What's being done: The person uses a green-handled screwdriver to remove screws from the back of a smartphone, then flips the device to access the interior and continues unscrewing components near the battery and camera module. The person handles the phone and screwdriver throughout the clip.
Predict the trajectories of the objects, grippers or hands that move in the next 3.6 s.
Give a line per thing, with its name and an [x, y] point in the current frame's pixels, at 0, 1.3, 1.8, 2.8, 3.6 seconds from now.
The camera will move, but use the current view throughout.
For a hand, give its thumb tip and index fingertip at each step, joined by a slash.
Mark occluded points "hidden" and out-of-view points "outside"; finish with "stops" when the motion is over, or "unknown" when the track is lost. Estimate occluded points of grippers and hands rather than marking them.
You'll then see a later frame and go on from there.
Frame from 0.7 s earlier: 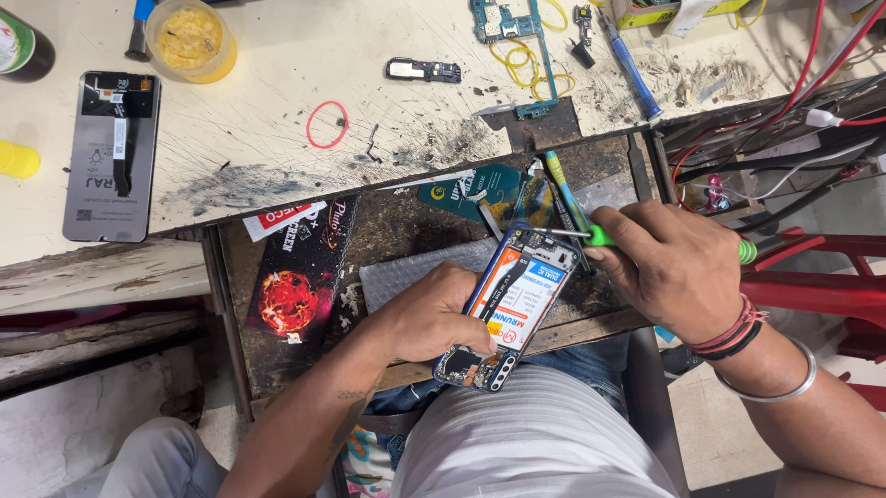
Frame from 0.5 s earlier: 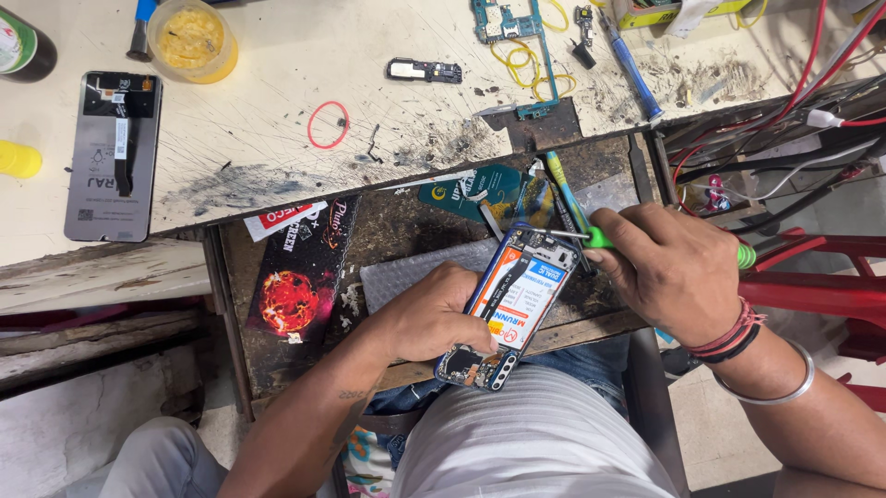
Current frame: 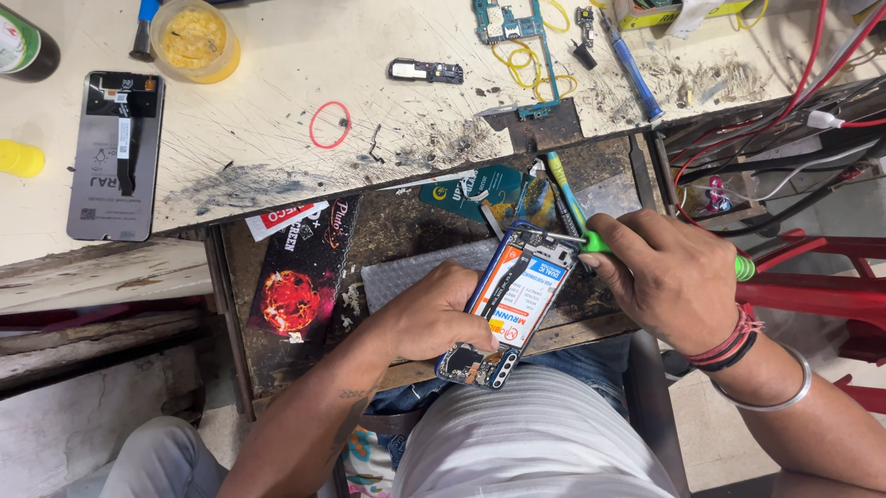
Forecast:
opened blue smartphone with exposed battery: [508, 307] [507, 309] [507, 308] [514, 311] [462, 296]
green-handled screwdriver: [597, 242] [599, 240] [595, 243] [616, 246] [656, 242]
left hand: [490, 342]/[500, 326] [486, 343]/[502, 327] [486, 344]/[499, 329] [490, 345]/[512, 329] [444, 335]/[445, 265]
right hand: [582, 258]/[596, 224] [585, 258]/[598, 223] [582, 259]/[593, 225] [605, 258]/[610, 229] [639, 243]/[647, 225]

